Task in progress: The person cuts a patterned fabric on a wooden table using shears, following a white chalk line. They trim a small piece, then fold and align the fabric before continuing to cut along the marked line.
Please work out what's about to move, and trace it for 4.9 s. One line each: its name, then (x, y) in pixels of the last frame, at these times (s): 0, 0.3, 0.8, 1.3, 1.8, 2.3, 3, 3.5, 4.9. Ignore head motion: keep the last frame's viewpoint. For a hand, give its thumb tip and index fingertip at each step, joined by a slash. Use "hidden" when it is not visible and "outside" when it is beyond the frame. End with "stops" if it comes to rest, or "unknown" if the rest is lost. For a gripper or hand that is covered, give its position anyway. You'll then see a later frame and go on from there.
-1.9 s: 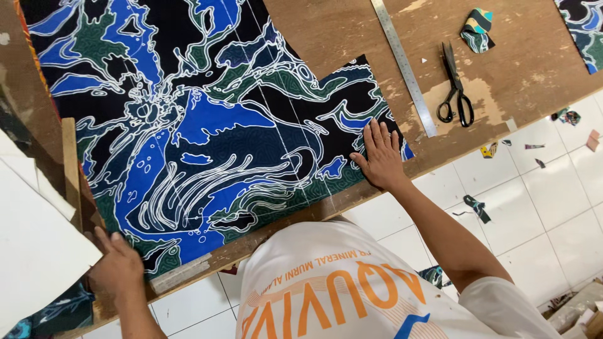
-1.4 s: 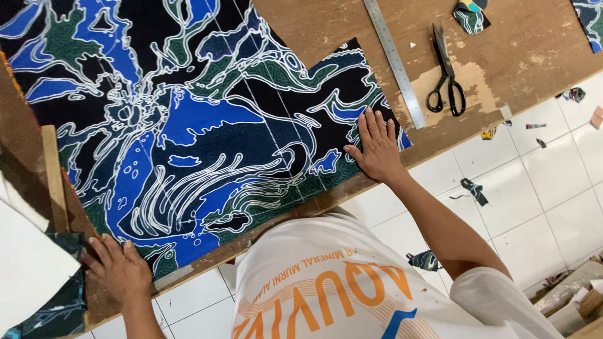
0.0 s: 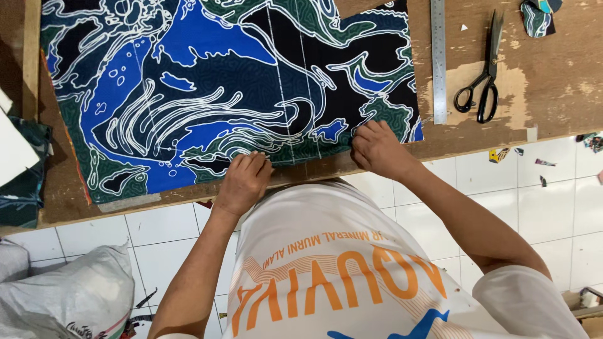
blue, green and black patterned fabric: (203, 14) (198, 21) (199, 24) (195, 30) (192, 28) (201, 26) (200, 23) (206, 23) (207, 21)
left hand: (270, 171)/(268, 163) (266, 166)/(267, 167) (259, 166)/(262, 160) (154, 187)/(152, 172) (134, 200)/(138, 194) (150, 201)/(150, 192) (196, 192)/(196, 179) (186, 183)/(187, 172) (179, 188)/(179, 179)
right hand: (354, 153)/(357, 149) (352, 152)/(353, 144) (353, 151)/(348, 142) (370, 130)/(358, 121) (367, 153)/(360, 144) (360, 152)/(358, 145) (356, 153)/(363, 151) (372, 145)/(371, 132) (368, 149)/(365, 139)

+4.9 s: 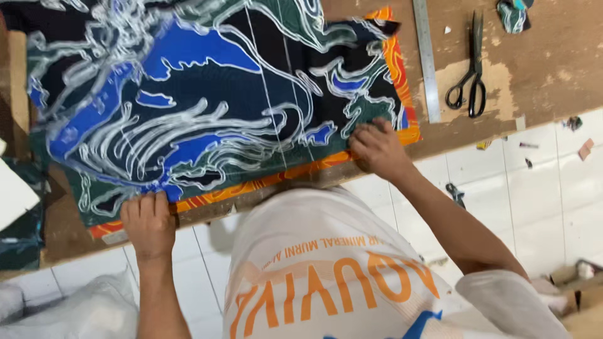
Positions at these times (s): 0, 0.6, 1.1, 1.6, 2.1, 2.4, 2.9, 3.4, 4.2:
blue, green and black patterned fabric: (179, 24) (173, 22) (173, 19) (166, 2) (171, 9) (173, 14) (169, 30) outside outside
left hand: (163, 197)/(162, 188) (169, 203)/(169, 193) (162, 197)/(162, 189) (176, 195)/(174, 182) (236, 135)/(227, 112) (268, 104)/(268, 77) outside outside outside
right hand: (355, 145)/(351, 135) (361, 145)/(357, 137) (355, 148)/(351, 137) (352, 150)/(355, 144) (340, 108)/(341, 86) (382, 66)/(398, 55) (391, 71)/(399, 71) (380, 44)/(388, 44) outside

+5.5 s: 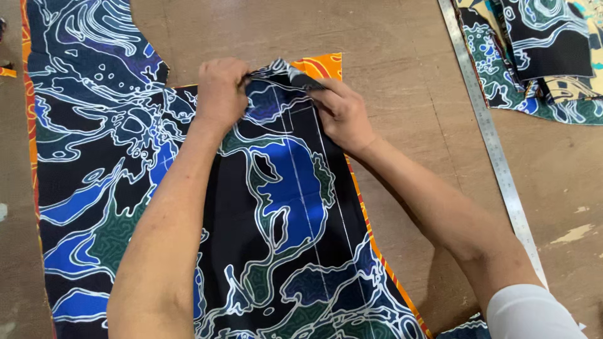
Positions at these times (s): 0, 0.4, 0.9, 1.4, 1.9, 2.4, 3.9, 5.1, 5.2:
blue, green and black patterned fabric: (217, 273) (221, 268) (223, 274) (226, 262) (225, 267) (228, 272) (223, 274) (225, 274) (227, 276)
left hand: (242, 83)/(248, 76) (235, 85)/(241, 77) (233, 69)/(233, 64) (247, 80)/(253, 74) (242, 80)/(250, 72) (249, 68)/(242, 67) (254, 74)/(248, 74) (252, 79)/(250, 73) (251, 78)/(245, 72)
right hand: (318, 107)/(308, 94) (272, 187)/(254, 179) (329, 97)/(317, 72) (339, 88)/(328, 81) (343, 87)/(336, 86) (333, 81)/(337, 78) (341, 98)/(328, 69) (341, 90)/(337, 84) (339, 82)/(336, 77)

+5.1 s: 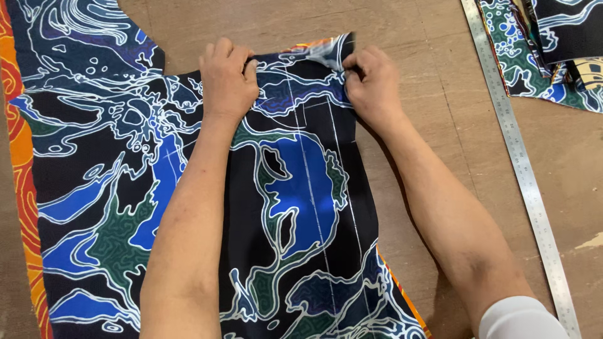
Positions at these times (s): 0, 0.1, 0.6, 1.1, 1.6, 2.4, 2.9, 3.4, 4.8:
blue, green and black patterned fabric: (231, 273) (233, 274) (261, 290) (301, 319) outside outside outside outside outside
left hand: (253, 63)/(251, 57) (253, 63)/(246, 56) (271, 176)/(256, 151) (285, 206)/(268, 183) (354, 316)/(349, 309) outside outside outside outside
right hand: (352, 75)/(347, 69) (349, 67)/(346, 60) (338, 233)/(326, 214) outside outside outside outside outside outside

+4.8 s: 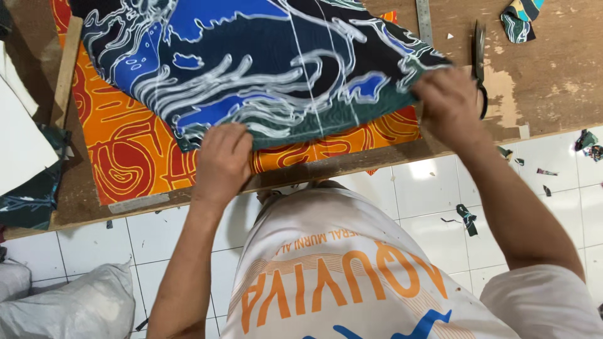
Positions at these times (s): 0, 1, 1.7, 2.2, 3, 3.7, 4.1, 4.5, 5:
blue, green and black patterned fabric: (207, 9) (229, 14) (222, 21) (217, 19) outside outside outside outside outside
left hand: (241, 145)/(246, 135) (251, 153)/(256, 146) (248, 157)/(255, 149) (248, 160)/(255, 149) (254, 165)/(262, 146) (271, 59)/(264, 31) outside outside outside
right hand: (426, 90)/(414, 88) (438, 77)/(429, 77) (417, 107)/(408, 104) (420, 106)/(416, 108) (420, 99)/(413, 92) (346, 146)/(348, 139) (346, 2)/outside outside outside

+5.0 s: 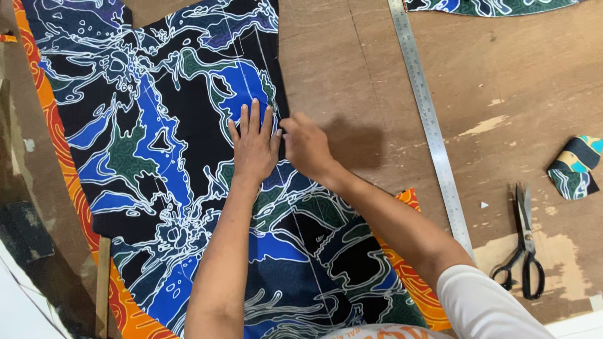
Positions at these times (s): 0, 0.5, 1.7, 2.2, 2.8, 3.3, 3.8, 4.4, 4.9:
blue, green and black patterned fabric: (231, 209) (233, 208) (236, 208) (248, 217) (238, 247) (259, 254) (253, 259) (252, 252) (248, 265)
flat wooden stick: (103, 287) (103, 287) (103, 287) (103, 287) (103, 287) (103, 287) (103, 287) (160, 294) (152, 297)
left hand: (279, 135)/(270, 108) (277, 118)/(266, 89) (284, 103)/(267, 73) (297, 158)/(286, 148) outside outside outside (182, 328)/(175, 313) (164, 333)/(160, 322)
right hand: (285, 135)/(283, 124) (274, 94)/(266, 67) (241, 5)/outside (345, 306)/(327, 280) (429, 274)/(424, 260) outside outside outside outside

